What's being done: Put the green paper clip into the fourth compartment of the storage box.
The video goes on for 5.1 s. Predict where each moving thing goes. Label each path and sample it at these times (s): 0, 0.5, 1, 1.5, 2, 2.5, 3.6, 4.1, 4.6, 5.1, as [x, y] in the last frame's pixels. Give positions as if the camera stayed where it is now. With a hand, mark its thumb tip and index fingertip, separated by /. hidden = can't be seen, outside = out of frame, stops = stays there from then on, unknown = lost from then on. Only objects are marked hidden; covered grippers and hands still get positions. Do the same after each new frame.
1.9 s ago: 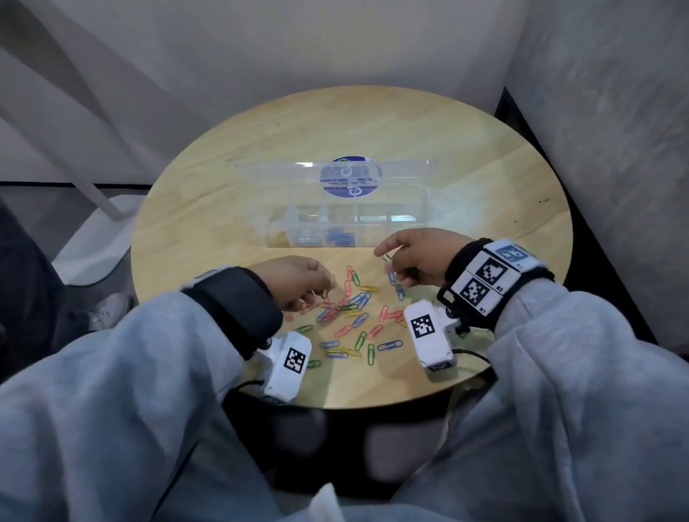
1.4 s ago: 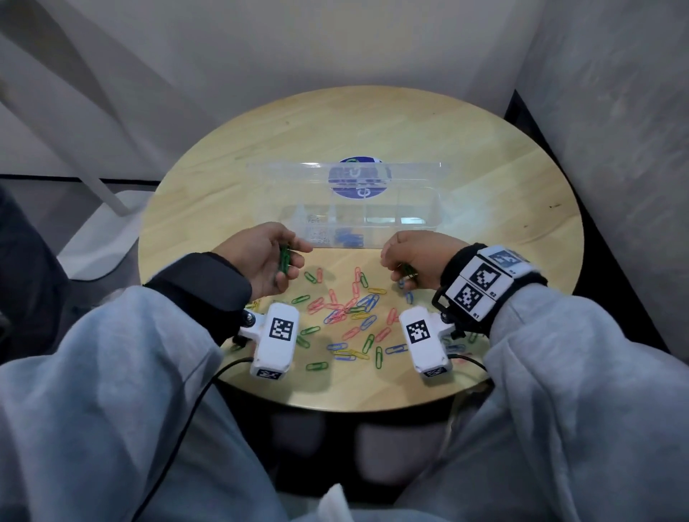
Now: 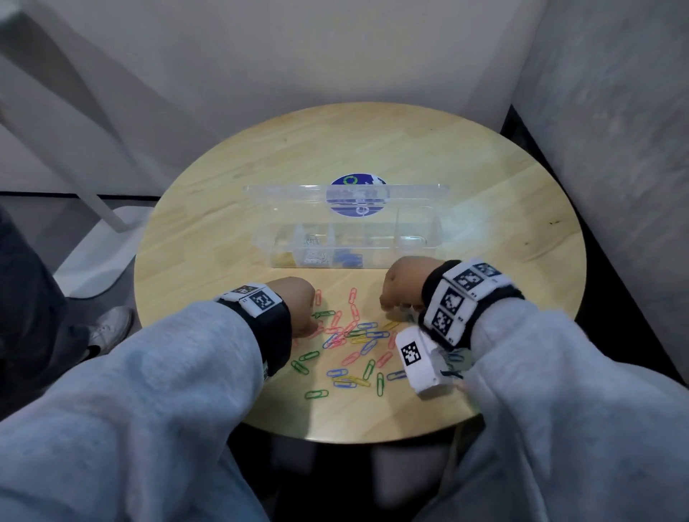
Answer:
bunch of green paper clips: hidden [316, 306] [377, 232] [382, 240] stops
green paper clips: hidden [381, 233] [381, 257] hidden hidden hidden hidden hidden hidden hidden
bunch of blue paper clips: hidden hidden hidden hidden hidden hidden [350, 286] [362, 300] [344, 294] hidden
bunch of blue paper clips: hidden hidden hidden hidden hidden hidden hidden [445, 268] [448, 280] [450, 293]
left hand: [310, 323]/[301, 320] [308, 308]/[299, 312] [370, 232]/[358, 236] [379, 217]/[385, 207] [363, 312]/[362, 303] [378, 333]/[366, 316] [347, 277]/[353, 276] [370, 290]/[373, 302] [362, 287]/[360, 278] [361, 341]/[373, 343]
right hand: [385, 307]/[393, 305] [388, 231]/[382, 220] [430, 237]/[414, 226] [435, 263]/[426, 256] [419, 316]/[400, 290] [403, 307]/[404, 291] [396, 312]/[407, 310] [432, 254]/[424, 263] [457, 333]/[467, 323] [457, 351]/[461, 351]

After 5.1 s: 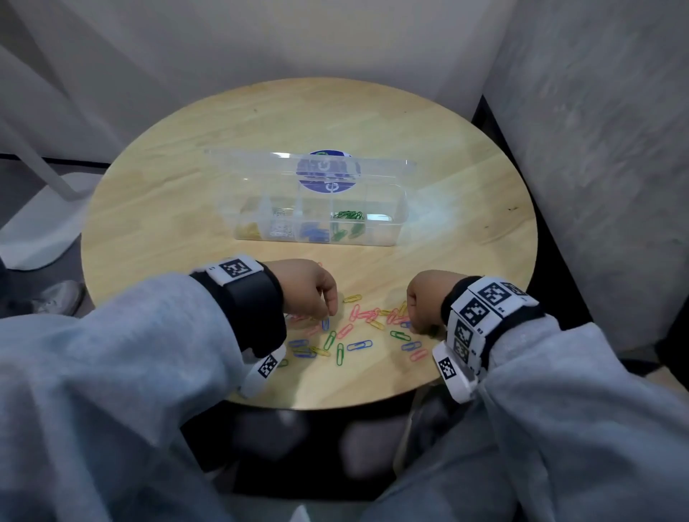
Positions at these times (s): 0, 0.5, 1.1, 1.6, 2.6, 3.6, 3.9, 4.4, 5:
bunch of blue paper clips: hidden hidden [291, 277] hidden hidden hidden [280, 280] [281, 262] hidden
bunch of blue paper clips: [412, 267] [414, 280] [414, 291] hidden hidden hidden hidden [403, 277] [390, 252]
blue paper clip: [360, 346] [360, 346] [360, 346] [360, 346] [360, 346] [360, 346] [355, 341] [375, 262] hidden
left hand: [324, 312]/[335, 314] [325, 321]/[329, 316] [312, 286]/[309, 267] [312, 341]/[304, 322] [307, 306]/[305, 301] [296, 292]/[295, 285] [294, 274]/[308, 276] [305, 258]/[299, 267] [306, 326]/[313, 322]
right hand: [415, 324]/[419, 325] [415, 291]/[419, 282] [409, 282]/[403, 285] [409, 341]/[420, 326] [383, 295]/[383, 289] [361, 349]/[360, 341] [370, 336]/[371, 339] [380, 273]/[384, 264] [380, 247]/[371, 242]

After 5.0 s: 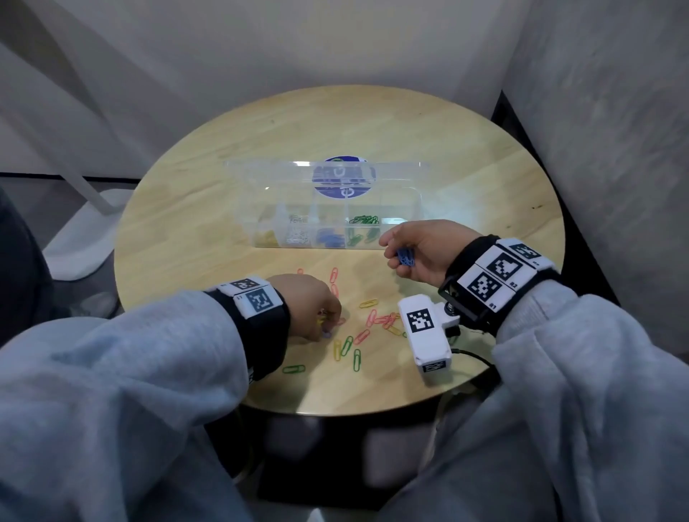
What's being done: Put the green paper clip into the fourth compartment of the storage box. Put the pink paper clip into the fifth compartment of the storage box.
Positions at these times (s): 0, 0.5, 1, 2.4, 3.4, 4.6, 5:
bunch of blue paper clips: [405, 256] [355, 201] [318, 233] hidden hidden hidden hidden
left hand: [322, 332]/[329, 328] [307, 236]/[295, 234] [327, 191]/[323, 186] [286, 303]/[292, 299] [296, 312]/[297, 310] [311, 306]/[309, 305] [309, 276]/[298, 266]
right hand: [394, 251]/[385, 247] [361, 207]/[349, 196] [374, 229]/[353, 214] [354, 335]/[336, 302] [333, 313]/[324, 296] [359, 273]/[342, 276] [368, 259]/[348, 254]

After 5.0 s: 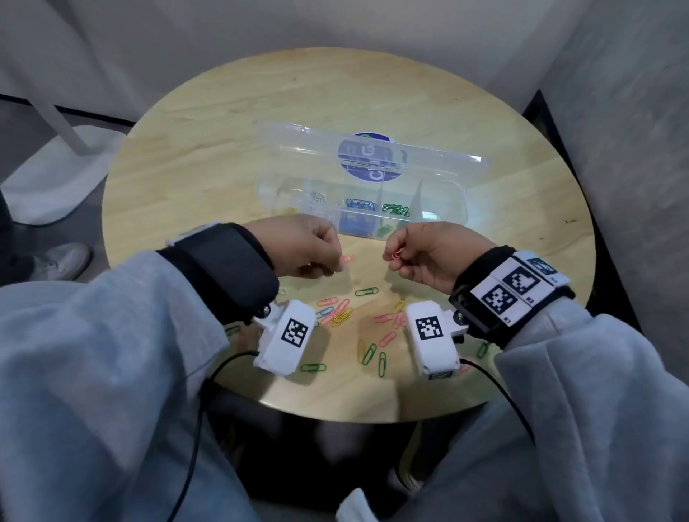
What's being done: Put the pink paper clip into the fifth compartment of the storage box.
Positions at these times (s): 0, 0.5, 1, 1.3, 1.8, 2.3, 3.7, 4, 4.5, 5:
bunch of pink paper clips: [397, 255] [398, 266] [399, 277] [400, 283] [436, 265] hidden [475, 207] [426, 219] [426, 219] hidden
bunch of pink paper clips: [343, 260] [314, 265] [317, 261] [319, 259] [322, 254] hidden hidden hidden [436, 205] [432, 218]
left hand: [340, 267]/[334, 255] [331, 256]/[335, 262] [350, 310]/[329, 309] [349, 309]/[336, 311] [334, 243]/[333, 242] [332, 279]/[328, 271] [332, 251]/[332, 245] [384, 208]/[387, 199] [448, 192]/[454, 174] [399, 304]/[408, 298]
right hand: [406, 256]/[391, 249] [388, 337]/[380, 312] [379, 332]/[390, 332] [395, 289]/[409, 285] [433, 251]/[428, 254] [429, 331]/[415, 320] [461, 194]/[462, 187] [457, 193]/[453, 185] [498, 234]/[489, 230] [478, 305]/[469, 293]

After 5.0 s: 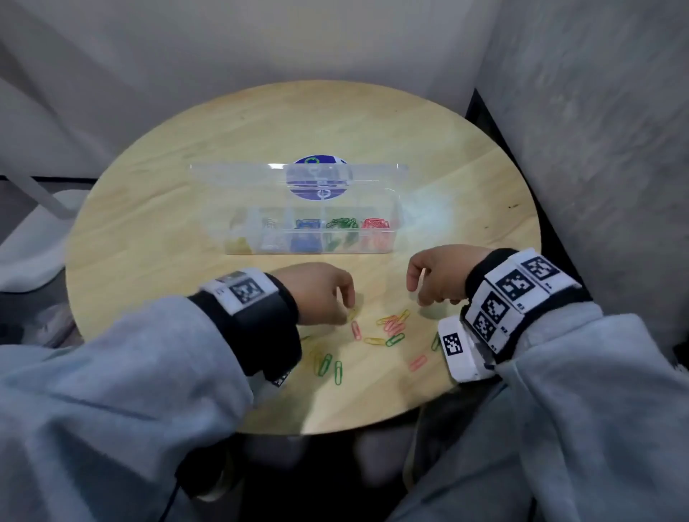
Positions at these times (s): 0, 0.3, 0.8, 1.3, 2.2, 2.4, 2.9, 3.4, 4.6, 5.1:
bunch of pink paper clips: hidden hidden hidden hidden hidden hidden [141, 228] [114, 253] hidden hidden
bunch of pink paper clips: hidden hidden hidden [409, 277] hidden hidden hidden hidden [253, 290] [242, 292]
left hand: [345, 312]/[355, 305] [350, 319]/[355, 300] [343, 330]/[342, 329] [263, 280]/[264, 276] [245, 333]/[245, 328] [256, 331]/[237, 331] [134, 240]/[118, 239] [110, 247]/[113, 245] [179, 306]/[174, 307] [140, 288]/[166, 292]
right hand: [422, 301]/[411, 291] [410, 328]/[399, 315] [393, 316]/[386, 319] [418, 285]/[399, 281] [416, 373]/[418, 369] [421, 364]/[421, 364] [345, 286]/[331, 279] [277, 268]/[278, 275] [245, 286]/[233, 285] [206, 302]/[217, 297]

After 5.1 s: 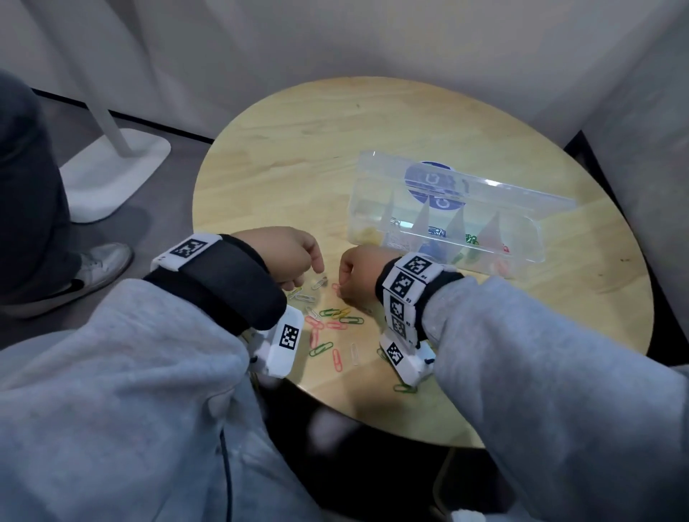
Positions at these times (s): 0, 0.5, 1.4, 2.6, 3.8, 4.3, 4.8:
bunch of pink paper clips: hidden hidden hidden hidden [311, 222] [404, 229] [521, 224]
bunch of pink paper clips: [387, 288] [376, 287] hidden hidden hidden [508, 247] [556, 234]
left hand: [294, 261]/[322, 272] [313, 331]/[322, 321] [331, 251]/[329, 250] [338, 326]/[321, 323] [327, 177]/[330, 195] [413, 207]/[435, 207] [548, 189]/[558, 209]
right hand: [339, 288]/[346, 285] [376, 294]/[387, 289] [336, 361]/[356, 347] [378, 334]/[381, 334] [340, 325]/[345, 325] [501, 256]/[509, 242] [555, 227]/[561, 221]

